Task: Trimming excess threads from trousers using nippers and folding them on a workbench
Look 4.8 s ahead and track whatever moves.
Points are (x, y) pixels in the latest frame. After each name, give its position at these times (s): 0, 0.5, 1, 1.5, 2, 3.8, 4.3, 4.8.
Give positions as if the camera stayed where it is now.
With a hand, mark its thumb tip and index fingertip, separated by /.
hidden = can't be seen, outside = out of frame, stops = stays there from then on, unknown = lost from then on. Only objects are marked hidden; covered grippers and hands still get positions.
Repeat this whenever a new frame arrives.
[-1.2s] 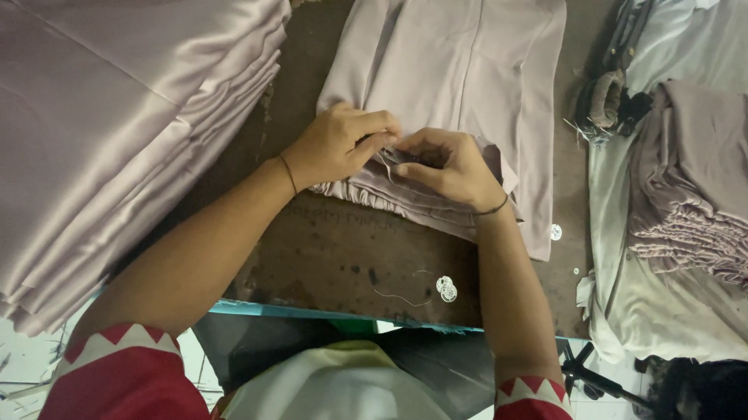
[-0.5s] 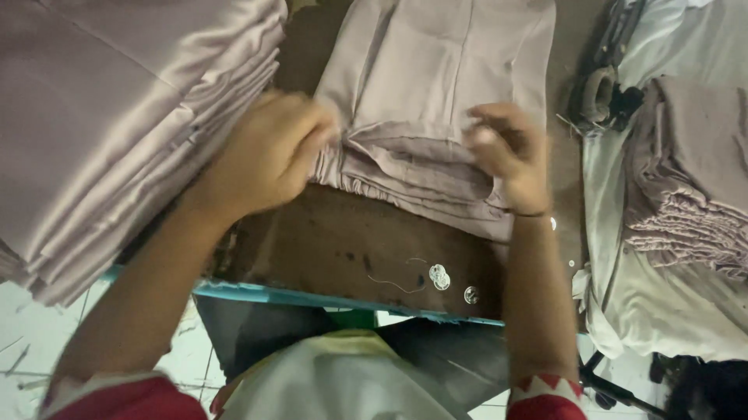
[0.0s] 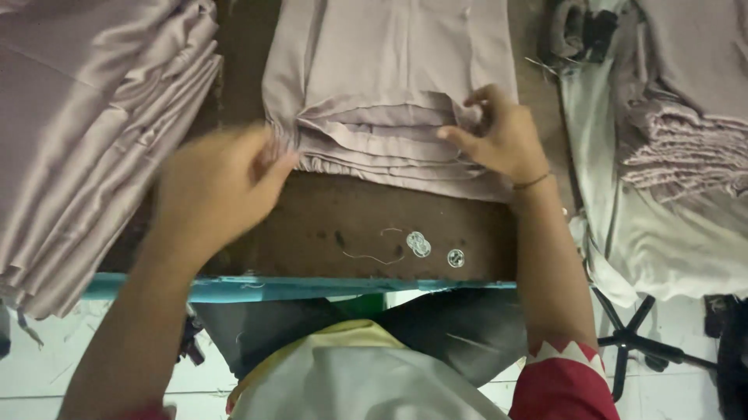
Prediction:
pale pink trousers: (395, 82) (399, 66) (404, 75) (402, 71) (405, 60) (403, 93) (400, 98) (394, 94)
black thread nippers: hidden (473, 112) (480, 121) (490, 129) (549, 48) hidden hidden hidden
left hand: (295, 158)/(265, 176) (433, 124)/(430, 119) (146, 220)/(135, 261) (322, 122)/(315, 104) outside (339, 136)/(343, 127) (337, 139)/(341, 130) (332, 131)/(335, 123)
right hand: (441, 133)/(470, 104) (460, 133)/(462, 91) (464, 123)/(465, 101) (474, 141)/(464, 124) (529, 49)/(521, 29) unknown

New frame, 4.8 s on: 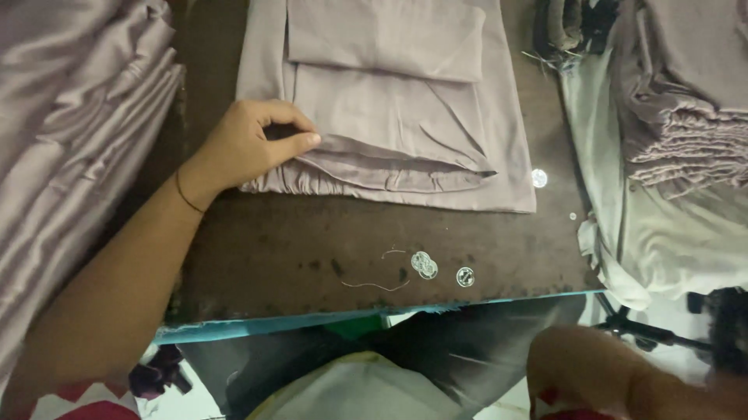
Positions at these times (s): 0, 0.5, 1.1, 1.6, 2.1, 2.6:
black thread nippers: hidden (509, 116) (502, 127) stops
left hand: (316, 145)/(319, 135) (311, 120)/(313, 112) (309, 122)/(311, 116) (426, 150)/(433, 134) (421, 141)/(420, 134) (421, 140)/(418, 139)
right hand: outside/(724, 296) (476, 156)/(478, 132) (482, 137)/(481, 134) (476, 139)/(484, 132) (482, 140)/(486, 135) (472, 135)/(514, 141)

